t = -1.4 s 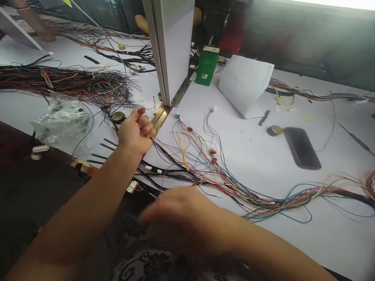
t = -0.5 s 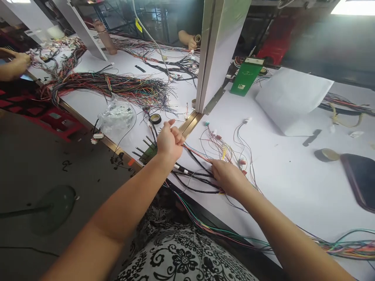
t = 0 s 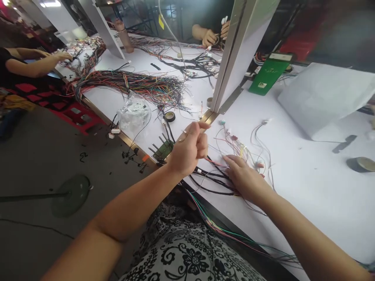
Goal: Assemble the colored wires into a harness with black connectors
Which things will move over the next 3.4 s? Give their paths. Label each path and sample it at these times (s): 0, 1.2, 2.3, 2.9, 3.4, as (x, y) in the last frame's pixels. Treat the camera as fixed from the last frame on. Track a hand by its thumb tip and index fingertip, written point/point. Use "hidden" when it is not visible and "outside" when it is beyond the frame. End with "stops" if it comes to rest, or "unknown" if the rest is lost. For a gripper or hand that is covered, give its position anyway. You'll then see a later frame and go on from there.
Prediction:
colored wire harness: (240, 186) (242, 176) (247, 178) (232, 179) (234, 174)
left hand: (196, 121)/(208, 129) (197, 157)/(203, 157) (201, 189)/(214, 171) (168, 188)/(172, 176) (167, 183)/(171, 180)
right hand: (229, 172)/(222, 159) (239, 166)/(232, 164) (199, 196)/(193, 187) (204, 174)/(199, 171) (207, 154)/(202, 155)

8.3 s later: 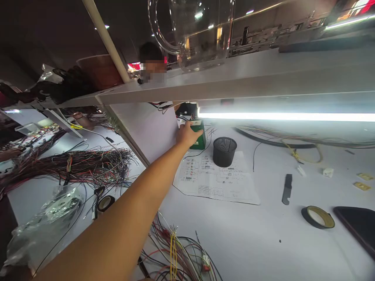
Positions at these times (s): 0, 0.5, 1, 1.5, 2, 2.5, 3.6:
colored wire harness: hidden hidden hidden (174, 267) (176, 275) stops
green box: (197, 135) (188, 145) (187, 146) (187, 147) (186, 154) (185, 155) (184, 160)
white paper diagram sheet: (217, 178) (217, 178) (217, 178) (217, 178) (217, 178) (217, 178) (215, 204)
left hand: (202, 131)/(192, 125) (193, 144)/(184, 135) (187, 148)/(182, 135) (191, 148)/(186, 137) (189, 158)/(186, 143) (186, 158)/(185, 144) (203, 221)/(209, 199)

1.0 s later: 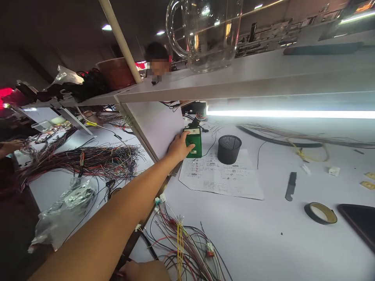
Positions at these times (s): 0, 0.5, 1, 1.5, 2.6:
colored wire harness: hidden (180, 253) (182, 258) stops
green box: (193, 143) (193, 144) (192, 150) (191, 151) (190, 155)
white paper diagram sheet: (221, 175) (221, 175) (221, 175) (221, 175) (219, 197)
left hand: (193, 144)/(188, 132) (197, 144)/(192, 134) (195, 154)/(192, 140) (192, 154)/(192, 140) (208, 211)/(214, 193)

